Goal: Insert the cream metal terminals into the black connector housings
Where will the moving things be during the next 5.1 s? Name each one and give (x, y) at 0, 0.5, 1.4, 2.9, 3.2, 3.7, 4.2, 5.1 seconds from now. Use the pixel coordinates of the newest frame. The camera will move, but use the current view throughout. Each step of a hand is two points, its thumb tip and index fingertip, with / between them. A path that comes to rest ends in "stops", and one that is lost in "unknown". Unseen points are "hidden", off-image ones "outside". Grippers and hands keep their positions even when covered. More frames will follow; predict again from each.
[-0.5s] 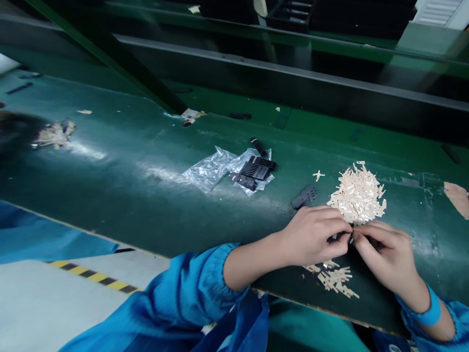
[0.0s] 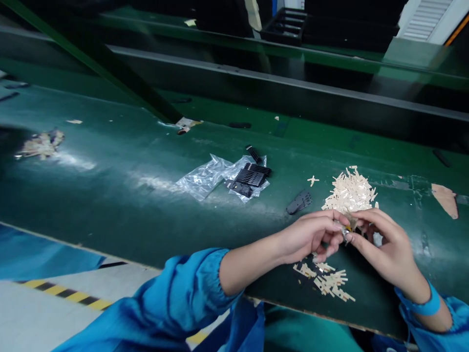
black connector housing: (298, 202) (298, 202) (298, 202) (298, 202) (301, 197) (319, 193) (343, 222) (345, 227)
left hand: (344, 231)/(347, 225) (356, 247)/(350, 243) (358, 237)/(350, 241) (352, 225)/(342, 238) (306, 197)/(295, 198) (316, 192)/(319, 193) (344, 239)/(350, 205) (338, 243)/(355, 214)
right hand: (351, 232)/(350, 219) (354, 235)/(357, 241) (349, 238)/(353, 243) (349, 235)/(353, 241) (352, 232)/(356, 239) (354, 228)/(356, 234) stops

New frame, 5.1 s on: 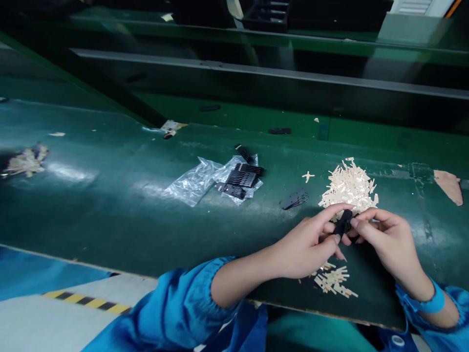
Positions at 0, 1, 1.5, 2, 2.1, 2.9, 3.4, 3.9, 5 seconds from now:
black connector housing: (342, 224) (344, 224) (344, 224) (344, 224) (344, 224) (345, 224) (345, 227) (345, 230) (348, 246)
left hand: (337, 240)/(353, 208) (337, 241)/(355, 209) (340, 240)/(353, 208) (341, 240)/(352, 208) (342, 240)/(352, 208) (345, 239)/(353, 209) (346, 229)/(355, 208) (343, 234)/(358, 217) (340, 247)/(346, 245)
right hand: (351, 222)/(353, 227) (349, 223)/(353, 227) (352, 222)/(355, 226) (347, 226)/(352, 232) (347, 226)/(353, 233) (346, 227)/(353, 240) (350, 223)/(352, 239) (346, 233)/(353, 250) (355, 245)/(362, 240)

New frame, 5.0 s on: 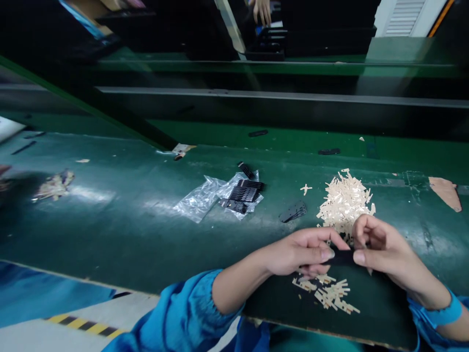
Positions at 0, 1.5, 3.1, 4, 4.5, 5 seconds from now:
small cream and gold terminal strip: hidden (352, 235) hidden hidden (341, 232) (341, 233)
left hand: (335, 258)/(343, 256) (327, 287)/(313, 245) unknown
right hand: (350, 255)/(359, 250) (356, 228)/(360, 219) unknown

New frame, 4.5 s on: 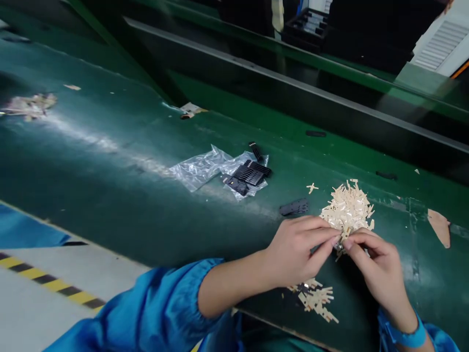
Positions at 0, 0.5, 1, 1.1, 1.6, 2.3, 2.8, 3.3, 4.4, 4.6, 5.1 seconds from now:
left hand: (337, 239)/(344, 238) (335, 240)/(344, 237) (334, 241)/(346, 244) (333, 241)/(346, 244) (333, 242)/(338, 252) (341, 246)/(340, 252) (335, 240)/(337, 248) (335, 242)/(338, 251) (335, 253)/(340, 260) (334, 254)/(339, 263) (334, 254)/(343, 260)
right hand: (345, 242)/(342, 250) (345, 244)/(341, 250) (347, 246)/(342, 252) (347, 247)/(342, 253) (346, 248)/(342, 255) (350, 248)/(348, 260) (345, 245)/(342, 247) (345, 246)/(340, 247) (345, 251)/(339, 261) (346, 252)/(338, 264) (353, 239)/(354, 256)

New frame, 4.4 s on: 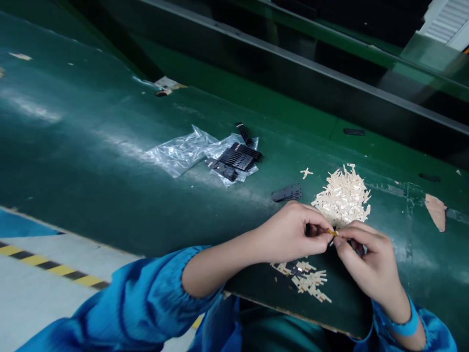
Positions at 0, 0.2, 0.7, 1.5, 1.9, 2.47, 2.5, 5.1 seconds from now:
small cream and gold terminal strip: (334, 235) (335, 237) (342, 231) (339, 224) (337, 230) (342, 228) stops
black connector housing: (287, 193) (287, 193) (287, 193) (287, 193) (287, 193) (287, 193) (287, 193) (333, 222)
left hand: (328, 239)/(334, 246) (327, 240)/(333, 249) (327, 241)/(336, 247) (334, 226)/(342, 219) (331, 232)/(335, 234) (341, 240)/(336, 242) (342, 242)/(336, 243) (332, 234)/(348, 204)
right hand: (340, 238)/(333, 247) (340, 238)/(332, 250) (348, 225)/(348, 241) (344, 225)/(341, 236) (339, 230)/(340, 231) (342, 232)/(346, 237) (343, 232)/(346, 239) (351, 227)/(350, 229)

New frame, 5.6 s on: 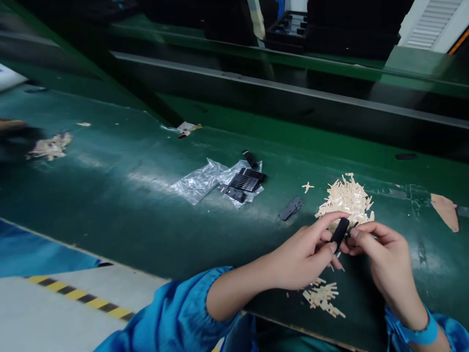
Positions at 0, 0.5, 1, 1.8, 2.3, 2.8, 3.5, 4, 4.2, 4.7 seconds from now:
right hand: (350, 231)/(352, 236) (349, 231)/(350, 237) (349, 232)/(350, 236) (347, 232)/(350, 237) (351, 231)/(353, 236) (344, 234)/(347, 242) (345, 234)/(348, 243) (345, 230)/(353, 250) (338, 237)/(347, 249) (346, 235)/(349, 252)

